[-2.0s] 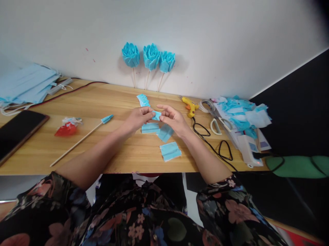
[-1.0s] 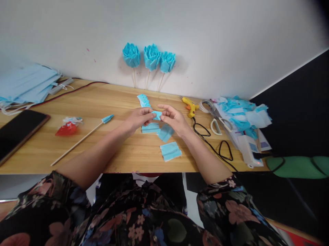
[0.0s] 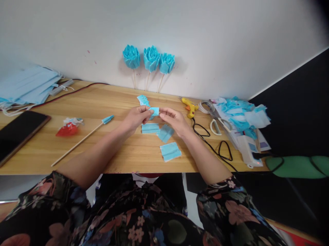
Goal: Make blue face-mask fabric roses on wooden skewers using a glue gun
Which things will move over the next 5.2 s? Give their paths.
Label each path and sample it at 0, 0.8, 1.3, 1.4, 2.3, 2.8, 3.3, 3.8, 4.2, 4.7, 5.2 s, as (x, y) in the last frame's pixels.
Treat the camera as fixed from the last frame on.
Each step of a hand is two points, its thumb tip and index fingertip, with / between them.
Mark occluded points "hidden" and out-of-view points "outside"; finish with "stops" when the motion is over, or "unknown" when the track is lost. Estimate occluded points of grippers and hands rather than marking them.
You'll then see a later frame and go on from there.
folded blue mask-fabric petal: (154, 112) (156, 113) (156, 113) (156, 113) (155, 113) (156, 113) (156, 114) (156, 113) (158, 118) (159, 118) (162, 110)
left hand: (154, 111)/(147, 117) (156, 112)/(149, 119) (156, 113)/(149, 118) (156, 113)/(150, 119) (155, 113)/(149, 117) (155, 113)/(151, 117) (156, 113)/(148, 119) (157, 111)/(147, 117) (158, 117)/(150, 122) (160, 115)/(150, 123) (155, 108)/(155, 110)
right hand: (159, 115)/(157, 110) (159, 116)/(160, 117) (158, 117)/(158, 116) (158, 117)/(160, 117) (160, 116)/(158, 116) (159, 116)/(160, 117) (160, 116)/(162, 118) (161, 115)/(160, 117) (163, 113)/(159, 111) (161, 116)/(158, 110) (166, 110)/(163, 105)

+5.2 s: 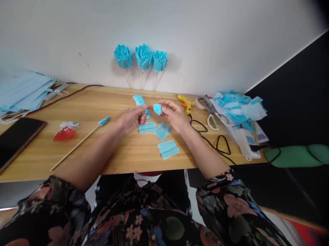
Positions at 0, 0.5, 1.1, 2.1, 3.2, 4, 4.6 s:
folded blue mask-fabric petal: (158, 109) (154, 112) (155, 113) (154, 110) (163, 105) (156, 113) (147, 105)
left hand: (150, 107)/(151, 109) (152, 112)/(148, 116) (151, 110)/(148, 114) (152, 113)/(148, 115) (139, 116)/(144, 119) (151, 114)/(152, 117) (142, 107)/(140, 114)
right hand: (161, 108)/(159, 103) (157, 111)/(154, 107) (157, 111)/(158, 114) (159, 107)/(159, 110) (167, 103)/(170, 103) (159, 110)/(161, 110) (186, 106)/(192, 109)

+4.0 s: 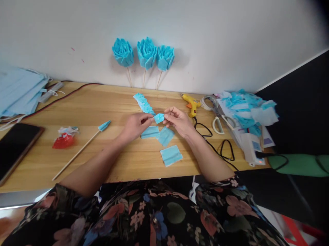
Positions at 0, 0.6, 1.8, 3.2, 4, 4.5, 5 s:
folded blue mask-fabric petal: (159, 118) (150, 109) (146, 103) (148, 106) (148, 107) (150, 108) (152, 109)
yellow hot glue gun: (192, 104) (192, 103) (184, 108) (172, 118) (174, 118) (197, 107) (195, 111)
left hand: (154, 119)/(155, 121) (144, 111)/(142, 118) (141, 103)/(141, 108) (142, 105)/(143, 111) (143, 105)/(144, 111) (144, 108)/(144, 114) (146, 110)/(147, 114)
right hand: (162, 115)/(164, 114) (191, 107)/(196, 109) (181, 118)/(179, 118) (170, 124)/(172, 131) (169, 124)/(177, 127) (198, 107)/(200, 118) (162, 106)/(158, 101)

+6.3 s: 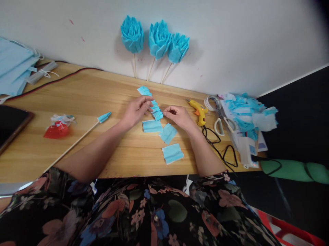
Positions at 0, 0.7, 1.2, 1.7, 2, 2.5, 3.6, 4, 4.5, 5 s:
left hand: (149, 102)/(154, 101) (149, 103)/(153, 102) (149, 103)/(153, 102) (149, 103)/(154, 103) (148, 104)/(154, 103) (149, 104)/(154, 102) (150, 107)/(155, 93) stops
right hand: (163, 113)/(164, 115) (163, 114)/(163, 116) (163, 113)/(163, 116) (163, 111)/(165, 117) (167, 107)/(164, 105) (162, 111)/(156, 108) (163, 110)/(156, 105) (170, 107)/(164, 102) (166, 109)/(161, 105) (161, 112)/(157, 109)

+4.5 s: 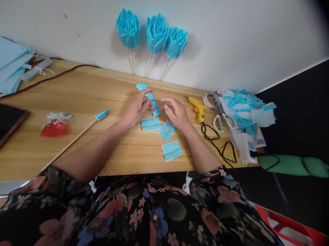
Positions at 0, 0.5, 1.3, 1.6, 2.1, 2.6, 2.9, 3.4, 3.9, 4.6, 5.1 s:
yellow hot glue gun: (198, 107) (198, 107) (198, 107) (198, 107) (198, 107) (198, 107) (197, 106) (200, 100) (194, 96) (179, 107) (178, 107)
left hand: (149, 103)/(153, 92) (149, 102)/(154, 92) (148, 102)/(152, 92) (145, 99)/(149, 89) (149, 104)/(154, 97) (146, 103)/(153, 99) (147, 103)/(152, 98) (146, 102)/(151, 98) (145, 101)/(150, 96) (146, 102)/(151, 100) (146, 101)/(150, 100)
right hand: (164, 106)/(159, 102) (160, 109)/(155, 107) (160, 108)/(156, 106) (159, 108)/(154, 107) (159, 108)/(154, 107) (190, 90)/(185, 90) (205, 105)/(205, 107) (201, 109)/(202, 104) (188, 104)/(184, 104) (177, 111)/(174, 119) (175, 111)/(174, 119)

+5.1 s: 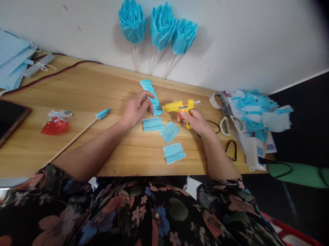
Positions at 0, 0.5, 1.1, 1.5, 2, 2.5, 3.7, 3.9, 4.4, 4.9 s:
left hand: (149, 100)/(153, 99) (148, 101)/(154, 100) (148, 101)/(154, 100) (148, 102)/(154, 100) (148, 101)/(153, 100) (150, 100)/(154, 101) (150, 102)/(154, 103) (149, 100)/(152, 102) (151, 104)/(154, 106) (150, 105)/(154, 106)

